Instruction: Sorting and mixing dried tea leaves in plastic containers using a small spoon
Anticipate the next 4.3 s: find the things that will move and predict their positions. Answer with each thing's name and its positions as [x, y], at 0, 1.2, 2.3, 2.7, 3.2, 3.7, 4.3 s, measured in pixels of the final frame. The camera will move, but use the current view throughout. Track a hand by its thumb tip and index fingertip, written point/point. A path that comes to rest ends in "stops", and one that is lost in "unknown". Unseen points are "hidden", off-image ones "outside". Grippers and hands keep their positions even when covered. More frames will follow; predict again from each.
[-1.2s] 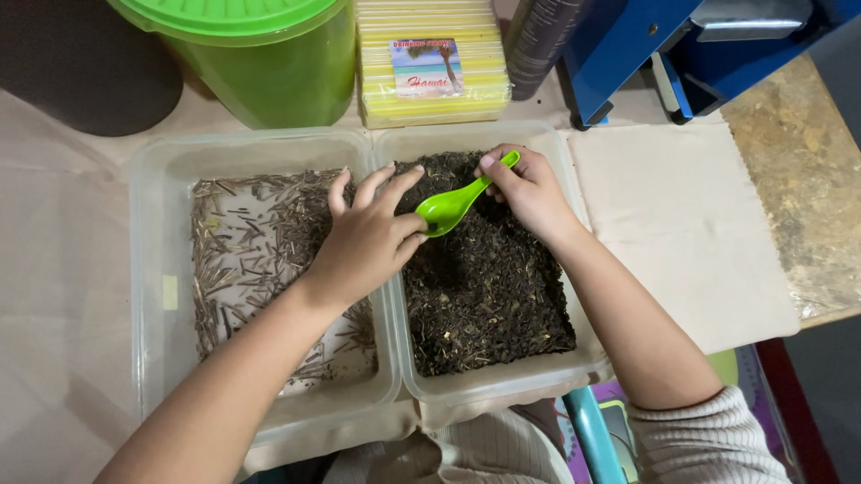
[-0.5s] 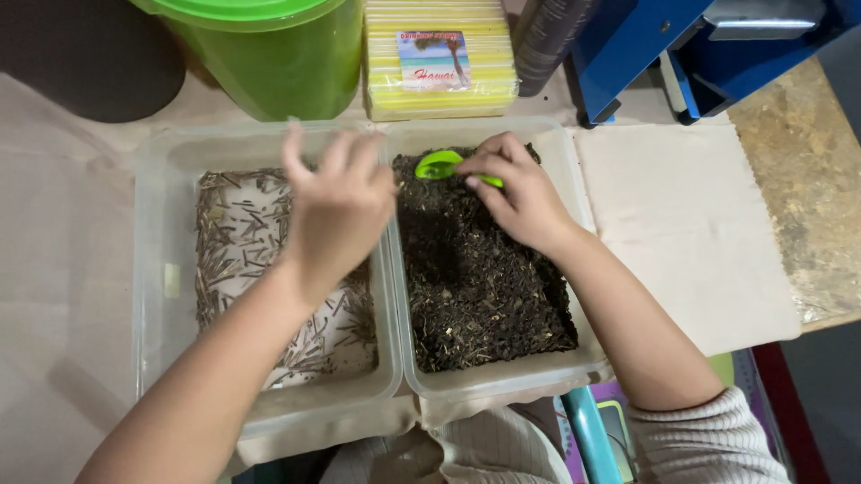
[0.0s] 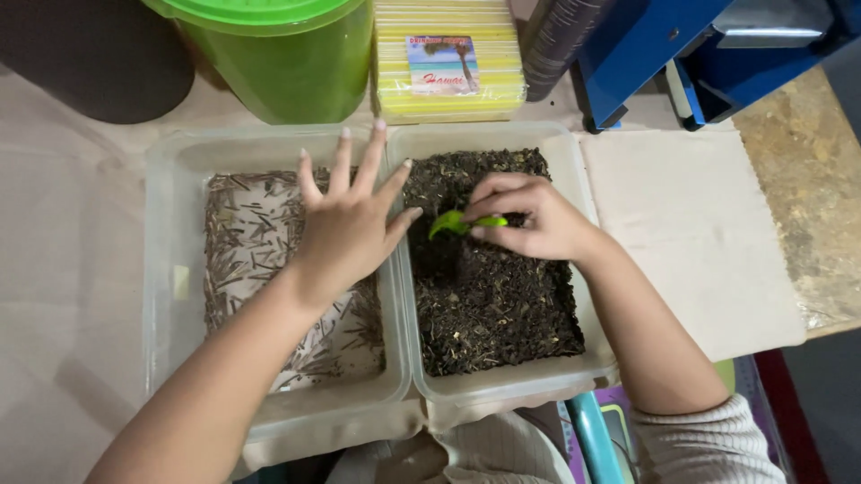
small green plastic spoon: [461, 222] [541, 220] [467, 246] [501, 242] [473, 190] [506, 184] [529, 202]
left hand: [416, 207]/[402, 174] [414, 213]/[418, 210] [414, 195]/[418, 153] [409, 203]/[415, 160] [407, 203]/[418, 167] stops
right hand: [472, 229]/[462, 223] [539, 243]/[539, 239] [474, 263]/[471, 259] [516, 221]/[510, 223] [491, 200]/[481, 203] [518, 200]/[512, 189] [553, 186]/[551, 185]

